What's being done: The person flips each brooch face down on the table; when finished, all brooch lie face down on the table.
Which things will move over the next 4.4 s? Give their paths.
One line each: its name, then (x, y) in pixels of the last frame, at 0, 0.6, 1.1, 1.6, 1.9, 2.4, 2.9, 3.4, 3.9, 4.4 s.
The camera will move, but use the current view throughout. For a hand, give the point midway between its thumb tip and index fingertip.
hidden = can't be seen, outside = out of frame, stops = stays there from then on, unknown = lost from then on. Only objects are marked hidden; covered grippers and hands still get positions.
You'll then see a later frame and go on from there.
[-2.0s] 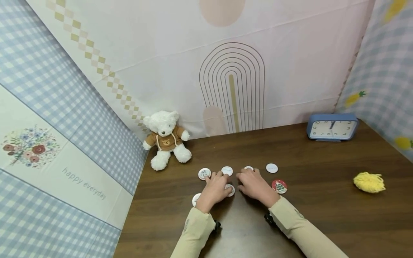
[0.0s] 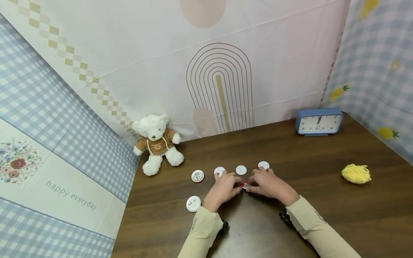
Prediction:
left hand: (243, 185) (241, 185) (239, 189) (240, 186) (240, 184) (241, 185) (241, 185) (244, 183) (255, 180) (262, 181)
right hand: (249, 188) (248, 183) (248, 182) (250, 182) (251, 182) (253, 182) (252, 182) (252, 180) (261, 174) (271, 178)

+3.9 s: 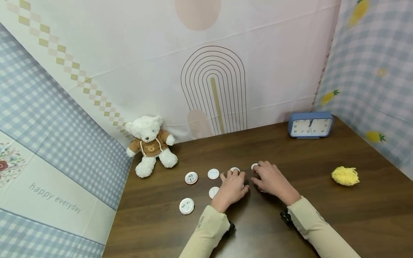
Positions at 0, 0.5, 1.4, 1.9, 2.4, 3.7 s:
left hand: (247, 182) (255, 183) (260, 184) (258, 184) (257, 185) unknown
right hand: (254, 176) (264, 180) (267, 184) (267, 182) (266, 181) unknown

